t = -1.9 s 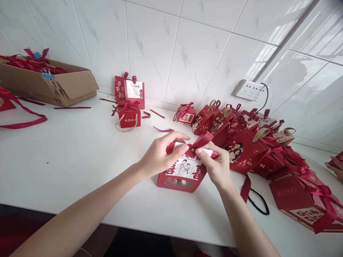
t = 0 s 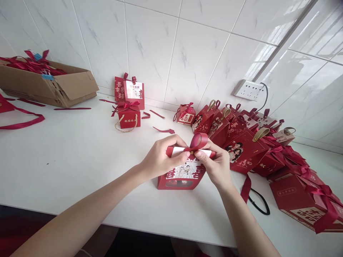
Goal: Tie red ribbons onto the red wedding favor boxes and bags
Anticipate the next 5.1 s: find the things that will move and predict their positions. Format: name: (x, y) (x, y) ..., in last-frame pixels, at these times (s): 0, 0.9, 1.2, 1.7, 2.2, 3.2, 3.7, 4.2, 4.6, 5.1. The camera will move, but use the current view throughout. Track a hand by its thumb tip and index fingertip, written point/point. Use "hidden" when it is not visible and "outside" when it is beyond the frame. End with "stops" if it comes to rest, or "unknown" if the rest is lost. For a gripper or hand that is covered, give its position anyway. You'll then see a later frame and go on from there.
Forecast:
red favor bag with white cartoon card: (183, 170) (183, 170) (183, 170) (183, 170) (190, 176) (190, 178) (183, 161) (171, 152) (186, 169) (186, 168)
left hand: (188, 153)/(186, 153) (189, 153)/(187, 154) (190, 154)/(186, 156) (188, 155)/(187, 156) (195, 164)/(190, 166) (196, 164)/(194, 164) (184, 145)/(180, 149) (185, 157)/(196, 163) (188, 147)/(189, 142) (188, 148)/(190, 145)
right hand: (194, 151)/(192, 151) (194, 150)/(192, 153) (194, 151)/(192, 154) (194, 152)/(193, 154) (208, 149)/(202, 150) (208, 147)/(203, 151) (216, 144)/(209, 136) (198, 143)/(192, 145) (197, 148)/(198, 146) (196, 149)/(199, 147)

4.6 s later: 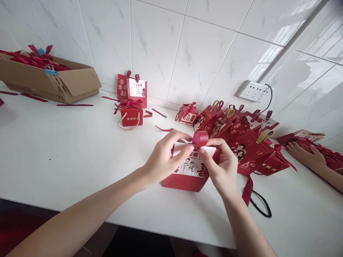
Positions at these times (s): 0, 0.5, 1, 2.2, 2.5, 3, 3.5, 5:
red favor bag with white cartoon card: (189, 168) (189, 168) (185, 170) (183, 172) (183, 172) (181, 175) (179, 169) (201, 163)
left hand: (192, 146)/(193, 142) (192, 148)/(193, 144) (189, 147)/(192, 150) (184, 145)/(187, 150) (187, 145)/(189, 150) (186, 147)/(187, 152) (165, 122)/(169, 137) (193, 163)/(205, 156)
right hand: (201, 148)/(202, 146) (199, 149)/(202, 147) (196, 151)/(198, 148) (194, 152)/(196, 151) (194, 151)/(195, 148) (193, 153)/(195, 152) (193, 151)/(196, 150) (211, 142)/(205, 145)

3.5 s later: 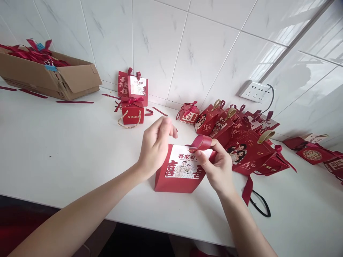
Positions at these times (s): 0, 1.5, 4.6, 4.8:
red favor bag with white cartoon card: (181, 168) (203, 163) hidden hidden
left hand: (169, 120)/(172, 136) (196, 162)/(208, 156) (188, 161)/(193, 162) (189, 162)/(193, 162)
right hand: (196, 150)/(199, 150) (214, 142)/(208, 145) unknown

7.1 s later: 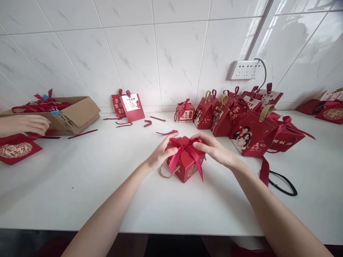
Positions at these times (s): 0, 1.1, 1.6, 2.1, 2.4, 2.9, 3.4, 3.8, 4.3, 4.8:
square red box with bow and gold rope handle: (185, 160) (187, 168) (188, 163) stops
left hand: (175, 145)/(178, 133) (181, 151)/(181, 143) (183, 151)/(178, 142) (182, 148)/(175, 152) (183, 150)/(177, 151) (181, 149)/(174, 151) (181, 150)/(172, 154) (182, 147)/(172, 154) (181, 152)/(173, 154) (177, 151)/(169, 148)
right hand: (192, 141)/(190, 143) (196, 145)/(203, 153) (195, 144)/(205, 152) (199, 149)/(216, 160) (200, 153)/(222, 161) (194, 142)/(203, 149) (198, 150)/(209, 157) (198, 151)/(209, 156) (199, 155)/(211, 155) (200, 153)/(208, 157)

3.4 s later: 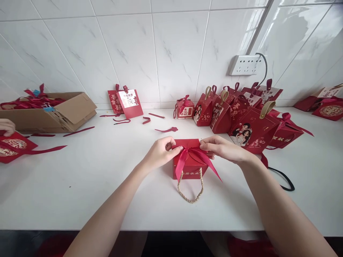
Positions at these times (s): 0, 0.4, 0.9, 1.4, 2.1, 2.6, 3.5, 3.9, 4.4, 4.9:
left hand: (182, 146)/(172, 150) (182, 143)/(172, 150) (181, 148)/(173, 150) (177, 147)/(168, 145) (177, 146)/(165, 144) (176, 146)/(166, 144) stops

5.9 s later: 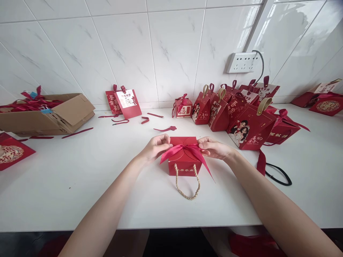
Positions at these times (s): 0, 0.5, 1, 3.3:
left hand: (174, 145)/(167, 145) (174, 146)/(165, 145) (184, 146)/(179, 139) unknown
right hand: (198, 147)/(207, 151) (201, 147)/(206, 152) (194, 167)/(190, 122) (191, 161)/(194, 165)

